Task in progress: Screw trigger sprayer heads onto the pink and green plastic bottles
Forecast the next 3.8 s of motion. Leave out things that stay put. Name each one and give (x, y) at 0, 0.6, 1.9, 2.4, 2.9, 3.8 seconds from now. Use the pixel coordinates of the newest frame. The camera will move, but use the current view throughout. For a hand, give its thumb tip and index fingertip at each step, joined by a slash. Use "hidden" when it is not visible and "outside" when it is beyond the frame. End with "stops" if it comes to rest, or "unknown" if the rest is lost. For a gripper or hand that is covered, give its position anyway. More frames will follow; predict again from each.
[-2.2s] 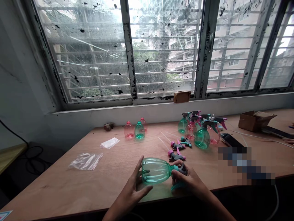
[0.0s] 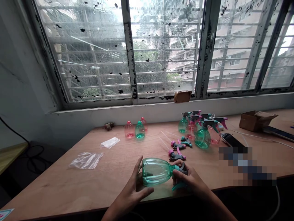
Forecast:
left hand: (151, 186)/(142, 157) (149, 181)/(144, 157) (148, 182)/(140, 157) (148, 180)/(143, 157) (148, 179)/(140, 157) (149, 184)/(144, 158)

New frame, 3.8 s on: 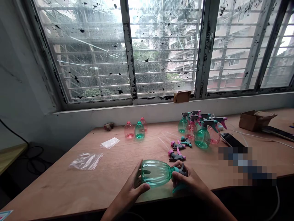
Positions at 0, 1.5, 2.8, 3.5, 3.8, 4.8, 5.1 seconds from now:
green plastic bottle: (156, 173) (158, 172) (158, 174) (158, 171) (157, 171) (157, 175) (151, 184)
teal and grey trigger sprayer head: (182, 173) (183, 171) (183, 172) (182, 173) (182, 174) (182, 176) (178, 187)
left hand: (149, 184)/(144, 158) (150, 187)/(145, 159) (150, 188)/(145, 160) (151, 186)/(144, 157) (152, 186)/(144, 158) (150, 192)/(145, 159) (145, 182)/(145, 168)
right hand: (173, 172)/(173, 170) (174, 170)/(174, 169) (174, 171)/(175, 170) (174, 173)/(174, 171) (174, 174)/(173, 171) (174, 177)/(173, 174) (173, 174)/(170, 183)

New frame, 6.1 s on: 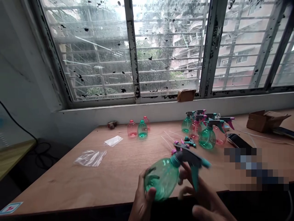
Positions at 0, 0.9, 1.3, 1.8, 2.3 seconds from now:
green plastic bottle: (162, 179) (218, 160) (214, 145) (208, 136) (207, 139)
teal and grey trigger sprayer head: (189, 158) (224, 134) (223, 128) (216, 123) (212, 118)
left hand: (151, 185)/(151, 167) (167, 215)/(173, 188) (174, 207)/(170, 179) (152, 126)/(145, 119) unknown
right hand: (196, 206)/(178, 171) (219, 170)/(224, 153) (213, 152)/(217, 138) (208, 147)/(210, 135) (181, 157)/(178, 146)

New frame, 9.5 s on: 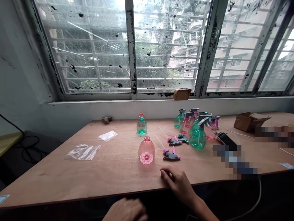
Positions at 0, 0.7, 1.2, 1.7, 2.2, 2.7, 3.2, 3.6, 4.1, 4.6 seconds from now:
pink plastic bottle: (147, 152) (148, 160) (137, 156) (134, 156) (131, 155) (144, 162) (149, 167) (152, 168) (152, 169) (148, 163)
pink and grey trigger sprayer head: (171, 156) (169, 155) (179, 157) (180, 163) (179, 164) (177, 168) (175, 171) (179, 168) (178, 169) (172, 165)
left hand: (150, 202)/(150, 200) (154, 170)/(142, 153) (141, 164)/(129, 153) unknown
right hand: (163, 173)/(160, 173) (166, 166)/(163, 154) (182, 149)/(176, 148) (180, 152)/(176, 152) (180, 152)/(175, 153) (169, 172)/(168, 159) (167, 176)/(168, 168) (170, 175)/(170, 167) (169, 172)/(170, 170) (163, 170)/(164, 166)

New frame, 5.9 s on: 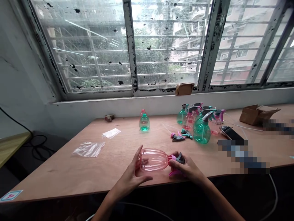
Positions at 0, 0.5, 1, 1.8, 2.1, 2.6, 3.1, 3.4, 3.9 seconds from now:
left hand: (152, 177)/(141, 146) (150, 173)/(138, 146) (148, 171)/(141, 148) (148, 171)/(142, 148) (152, 185)/(144, 149) (151, 182)/(142, 147) (149, 177)/(142, 149) (150, 180)/(142, 148) (149, 177)/(142, 149)

